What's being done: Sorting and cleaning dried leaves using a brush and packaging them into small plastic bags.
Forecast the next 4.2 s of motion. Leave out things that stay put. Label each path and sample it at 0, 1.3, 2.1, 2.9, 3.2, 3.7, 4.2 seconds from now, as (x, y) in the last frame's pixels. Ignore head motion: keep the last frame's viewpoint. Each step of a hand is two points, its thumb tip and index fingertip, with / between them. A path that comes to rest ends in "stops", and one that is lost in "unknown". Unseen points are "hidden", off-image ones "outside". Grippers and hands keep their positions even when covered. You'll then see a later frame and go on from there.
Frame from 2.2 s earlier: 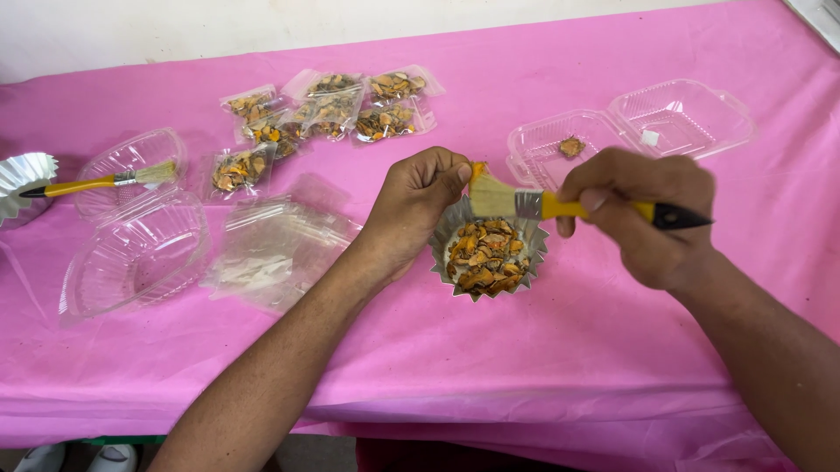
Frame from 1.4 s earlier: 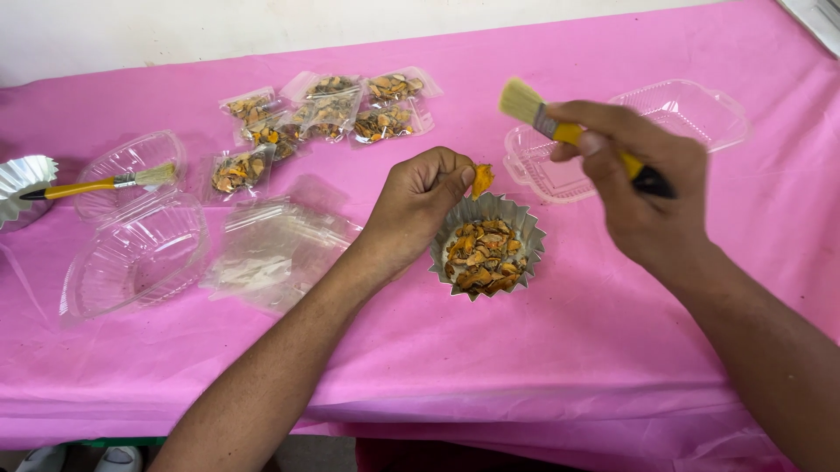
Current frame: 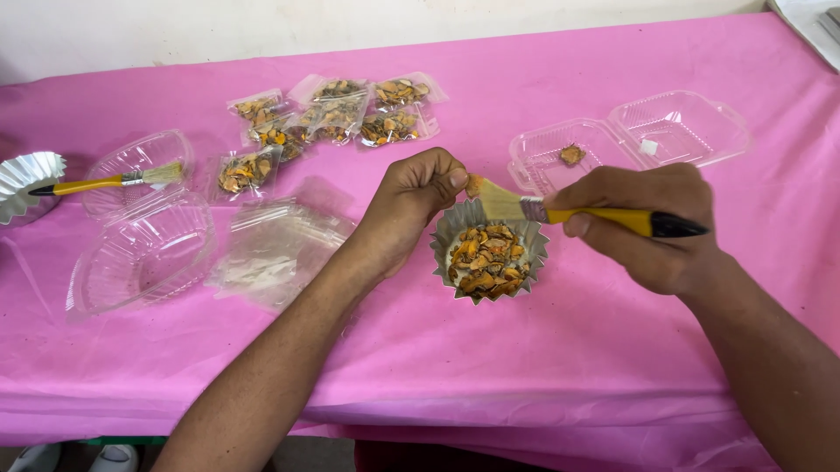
yellow-handled paintbrush: (584, 215) (556, 232) (614, 119) (567, 162) (536, 179) (533, 183) (559, 175)
dried orange leaf piece: (474, 185) (474, 180) (565, 143) hidden hidden (609, 180) hidden
dried brownish-orange leaf piece: hidden hidden hidden (489, 215) (500, 206) (502, 205) (492, 195)
left hand: (467, 174)/(462, 191) (459, 172)/(458, 190) (484, 221)/(481, 224) (487, 216)/(483, 235) (496, 202)/(497, 217) (488, 205)/(515, 206) (482, 196)/(500, 209)
right hand: (573, 216)/(556, 200) (552, 232)/(535, 217) (567, 146)/(588, 157) (545, 187)/(537, 174) (500, 225)/(508, 191) (504, 223)/(500, 197) (549, 201)/(538, 175)

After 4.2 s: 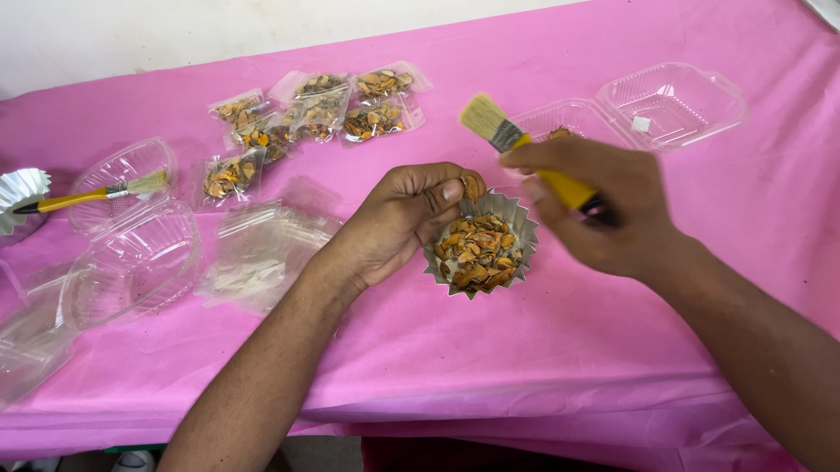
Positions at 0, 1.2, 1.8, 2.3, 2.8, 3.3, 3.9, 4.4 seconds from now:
yellow-handled paintbrush: (538, 160) (571, 192) (568, 190) (580, 159) (529, 151) (507, 163) (592, 148) (568, 180)
dried brownish-orange leaf piece: (472, 185) (456, 166) (455, 167) (462, 173) (476, 178) (479, 187) (465, 167) hidden
left hand: (462, 186)/(482, 198) (451, 171)/(467, 178) (451, 172)/(470, 182) (454, 175)/(468, 186) (474, 186)/(477, 185) (463, 186)/(481, 198) (452, 172)/(476, 175) (452, 174)/(472, 178)
right hand: (531, 188)/(516, 161) (580, 202)/(548, 180) (575, 194)/(545, 180) (587, 179)/(562, 152) (515, 179)/(496, 156) (481, 207)/(475, 173) (580, 153)/(583, 117) (565, 184)/(546, 156)

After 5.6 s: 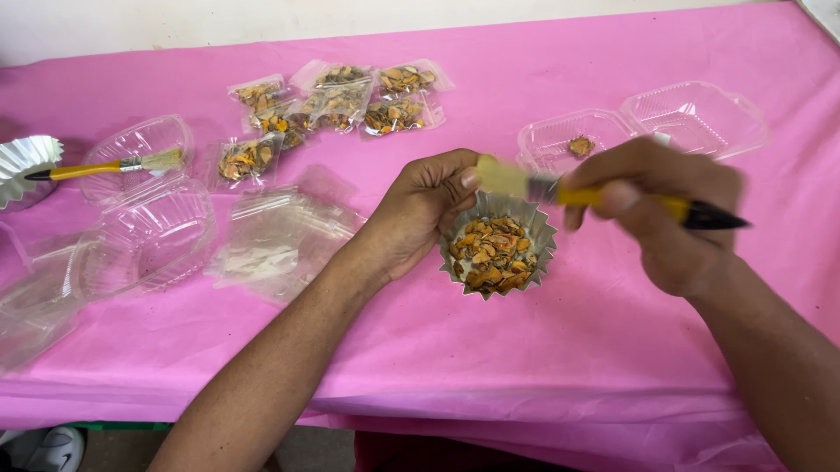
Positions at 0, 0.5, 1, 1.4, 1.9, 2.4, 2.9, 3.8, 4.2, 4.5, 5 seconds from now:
yellow-handled paintbrush: (604, 198) (535, 165) (634, 120) (556, 161) (549, 172) (550, 166) (601, 173) (567, 229) (581, 234) (579, 222) (609, 171)
dried brownish-orange leaf piece: (484, 163) (504, 191) (588, 172) stops
bright orange dried leaf piece: hidden hidden hidden (504, 239) (507, 212) (509, 209) (482, 166) (468, 155) (467, 158) (479, 158) (480, 160)
left hand: (478, 174)/(496, 182) (494, 191)/(515, 200) (506, 249)/(504, 254) (489, 229)/(480, 248) (498, 210)/(500, 222) (507, 207)/(534, 216) (475, 166)/(493, 177) (460, 158)/(483, 162) (459, 157)/(482, 161) (474, 169)/(493, 173) (476, 174)/(492, 170)
right hand: (614, 182)/(586, 188) (504, 216)/(498, 169) (591, 157)/(593, 126) (533, 204)/(526, 189) (524, 207)/(520, 202) (527, 198)/(522, 196) (587, 178)/(572, 155) (559, 225)/(544, 221) (567, 229)/(555, 221) (571, 216)/(561, 216) (601, 173)/(576, 172)

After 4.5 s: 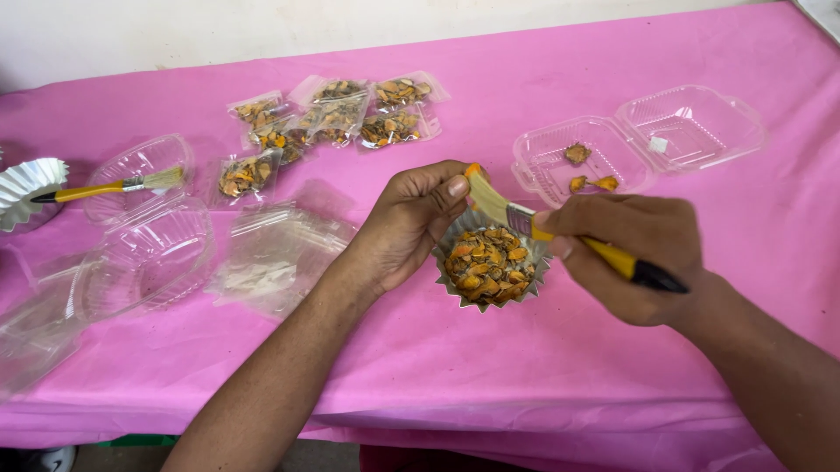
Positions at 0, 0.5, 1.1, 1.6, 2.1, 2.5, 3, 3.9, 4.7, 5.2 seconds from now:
yellow-handled paintbrush: (572, 236) (601, 185) (547, 187) (548, 187) (548, 189) (599, 204) (628, 210) (610, 225) (581, 163) (617, 121)
bright orange dried leaf piece: (472, 172) (475, 173) (498, 208) (505, 214) (501, 202) (475, 189) (478, 186) (473, 180) (491, 197) (575, 158)
left hand: (467, 183)/(487, 186) (470, 188)/(486, 183) (502, 220)/(500, 214) (495, 213)/(530, 212) (491, 211)/(517, 211) (469, 188)/(491, 184) (475, 194)/(494, 196) (470, 189)/(483, 198) (482, 202)/(506, 206) (492, 241)/(503, 230)
right hand: (564, 230)/(555, 229) (593, 187)/(568, 186) (511, 210)/(514, 208) (515, 209)/(514, 212) (528, 198)/(519, 186) (597, 220)/(579, 179) (609, 213)/(595, 183) (597, 219)/(576, 205) (569, 185)/(541, 168) (573, 141)/(575, 154)

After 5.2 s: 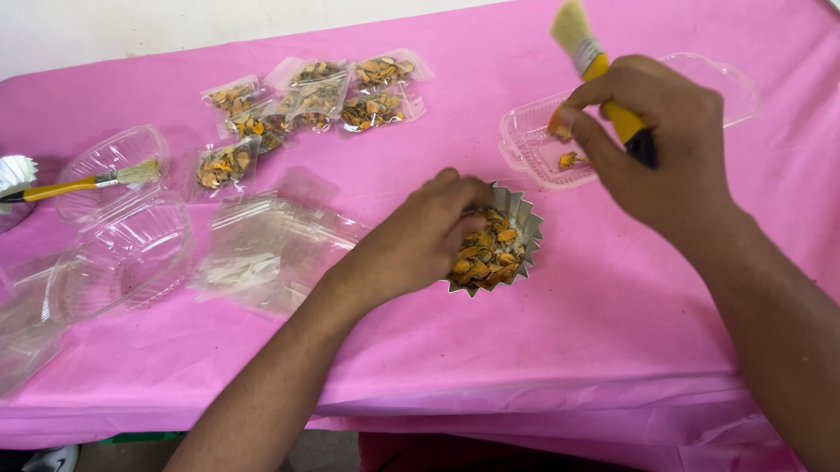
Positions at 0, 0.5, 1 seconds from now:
yellow-handled paintbrush: (605, 87) (606, 94) (592, 132)
bright orange dried leaf piece: (562, 128) (554, 155) (554, 155)
left hand: (480, 220)/(491, 208) (472, 246)/(498, 236) (451, 170)/(473, 176)
right hand: (560, 111)/(562, 124) (584, 114)/(573, 112) (589, 151)/(566, 120)

